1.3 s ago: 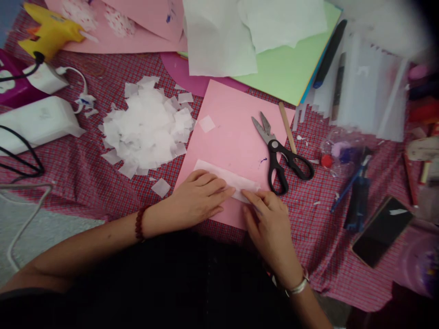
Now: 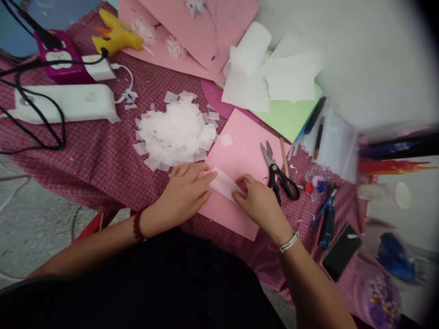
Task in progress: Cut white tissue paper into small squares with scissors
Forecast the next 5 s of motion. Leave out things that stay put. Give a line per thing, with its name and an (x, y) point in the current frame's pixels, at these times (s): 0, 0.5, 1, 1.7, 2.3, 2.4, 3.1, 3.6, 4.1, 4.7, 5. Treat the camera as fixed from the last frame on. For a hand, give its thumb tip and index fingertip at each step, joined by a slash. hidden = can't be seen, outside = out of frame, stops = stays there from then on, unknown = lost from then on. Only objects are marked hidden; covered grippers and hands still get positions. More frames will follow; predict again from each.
black-handled scissors: (277, 174) (277, 174) (275, 178) (231, 189) (220, 176) (220, 176) (220, 173) (217, 174) (224, 178) (226, 182) (228, 187)
folded white tissue paper: (225, 185) (229, 195) (207, 158) (174, 92) (167, 91) (170, 92) (172, 100) (170, 98) (195, 128) (201, 132) (200, 134)
left hand: (208, 188)/(215, 176) (214, 197)/(226, 188) (199, 146)/(199, 140) (184, 95)/(173, 64) (176, 100)/(168, 74) (177, 102)/(169, 76) (181, 106)/(174, 85) (183, 112)/(175, 88) (205, 135)/(199, 117) (210, 140)/(206, 125) (199, 123)/(202, 122)
right hand: (238, 191)/(236, 186) (227, 194)/(230, 197) (275, 196)/(281, 183) (227, 206)/(227, 176) (209, 189)/(211, 165) (209, 188)/(211, 165) (210, 184)/(211, 166) (209, 186)/(207, 169) (220, 190)/(209, 174) (217, 192)/(217, 173) (220, 199)/(221, 178)

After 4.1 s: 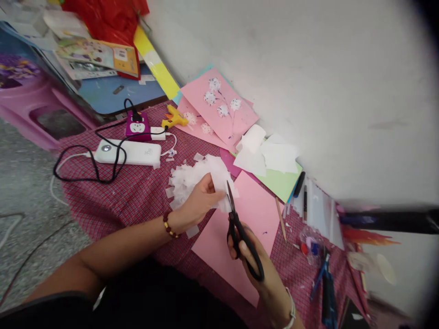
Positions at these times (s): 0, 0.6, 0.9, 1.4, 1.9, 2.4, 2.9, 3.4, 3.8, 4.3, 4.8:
black-handled scissors: (239, 229) (238, 233) (238, 237) (242, 242) (247, 242) (245, 244) (243, 242) (242, 243) (246, 244) (245, 235) (245, 236)
folded white tissue paper: (222, 186) (225, 190) (224, 192) (227, 199) (229, 212) (228, 212) (229, 214) (227, 212) (227, 205) stops
left hand: (229, 193)/(225, 180) (232, 197)/(229, 185) (226, 185)/(227, 183) (230, 196)/(227, 184) (230, 209)/(233, 199) (233, 210)/(235, 198) (235, 212)/(235, 199) (232, 197)/(230, 193) (233, 198)/(231, 196) (233, 196)/(232, 197) (233, 197)/(233, 199)
right hand: (239, 240)/(226, 223) (231, 241)/(229, 223) (231, 249)/(231, 228) (238, 254)/(234, 232) (243, 254)/(235, 234) (237, 255)/(234, 232) (235, 256)/(233, 236) (236, 260)/(235, 237) (244, 260)/(237, 237) (243, 250)/(235, 230) (241, 247)/(235, 229)

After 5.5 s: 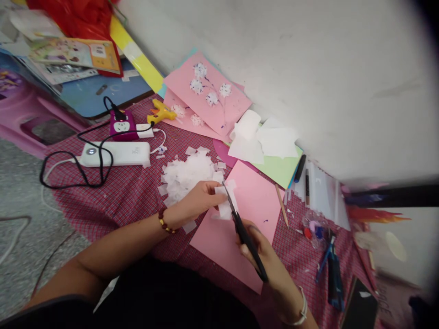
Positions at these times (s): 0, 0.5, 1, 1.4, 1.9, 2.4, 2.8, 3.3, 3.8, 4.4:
black-handled scissors: (241, 229) (246, 232) (285, 232) (286, 243) (271, 296) (268, 289) (270, 294) (271, 293) (266, 282) (262, 280)
folded white tissue paper: (224, 200) (227, 202) (253, 237) (237, 226) (227, 212) stops
left hand: (230, 198)/(233, 197) (234, 207)/(235, 206) (246, 239)/(256, 237) (244, 226)/(248, 224) (223, 239)/(227, 233) stops
right hand: (240, 243)/(232, 222) (244, 243)/(236, 230) (283, 255)/(267, 232) (288, 259)/(278, 246) (283, 310)/(264, 294) (280, 307)/(264, 298) (279, 309)/(265, 301) (282, 309)/(267, 302) (277, 296)/(260, 289) (270, 291)/(258, 288)

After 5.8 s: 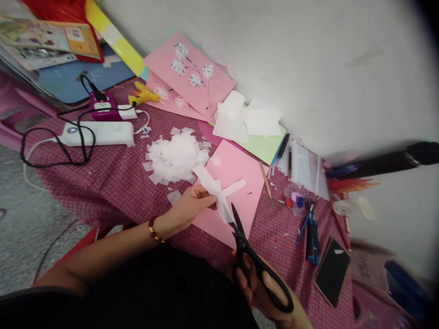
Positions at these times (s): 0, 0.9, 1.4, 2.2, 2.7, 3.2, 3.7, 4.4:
black-handled scissors: (248, 255) (245, 248) (244, 250) (244, 245) (243, 244) (241, 244) (242, 242) (242, 239)
folded white tissue paper: (215, 192) (220, 197) (221, 200) (219, 197) (216, 194) (214, 198) (215, 199) (218, 201)
left hand: (219, 199)/(222, 196) (224, 212)/(232, 198) (222, 201)/(224, 206) (219, 197)/(218, 205) (221, 202)/(224, 204) (216, 192)/(217, 203) (219, 203)/(220, 206) (222, 215)/(223, 217)
right hand: (263, 275)/(239, 259) (254, 260)/(234, 248) (259, 265)/(231, 251) (259, 260)/(234, 247) (258, 258)/(235, 246) (257, 256)/(233, 246) (258, 256)/(233, 243) (258, 251)/(231, 244)

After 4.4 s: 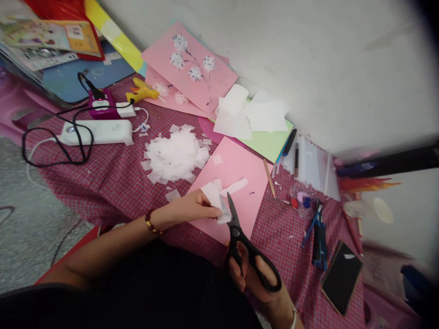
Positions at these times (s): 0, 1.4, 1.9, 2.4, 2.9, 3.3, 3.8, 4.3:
black-handled scissors: (241, 242) (239, 242) (238, 236) (244, 238) (210, 206) (198, 192) (201, 185) (197, 197)
folded white tissue paper: (217, 201) (222, 203) (222, 205) (198, 177) (186, 161) (175, 155) (161, 162) (161, 161)
left hand: (221, 216)/(222, 218) (219, 194)/(216, 203) (223, 206)/(218, 215) (203, 178)/(201, 172) (184, 170)/(192, 147) (172, 160)/(183, 139) (167, 161)/(163, 169) (168, 158)/(164, 168)
right hand: (258, 256)/(230, 247) (256, 259)/(226, 245) (250, 251)/(227, 241) (255, 262)/(231, 232) (204, 219)/(201, 201) (189, 198)/(194, 192) (198, 192)/(195, 192) (195, 207)/(191, 208)

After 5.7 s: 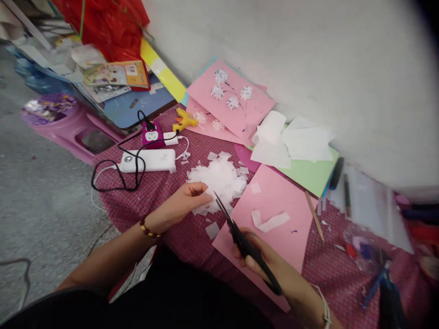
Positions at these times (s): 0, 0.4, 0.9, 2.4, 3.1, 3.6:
black-handled scissors: (243, 242) (242, 235) (243, 240) hidden (348, 262) (342, 263)
narrow white tissue strip: (272, 223) (272, 223) (272, 223) (272, 223) (283, 225) (284, 229)
left hand: (214, 198)/(208, 202) (218, 203)/(212, 207) (211, 194)/(205, 200) (211, 186)/(208, 190) (282, 230)/(278, 231) (280, 243)/(276, 238)
right hand: (246, 257)/(234, 247) (240, 246)/(234, 236) (246, 254)/(232, 237) unknown

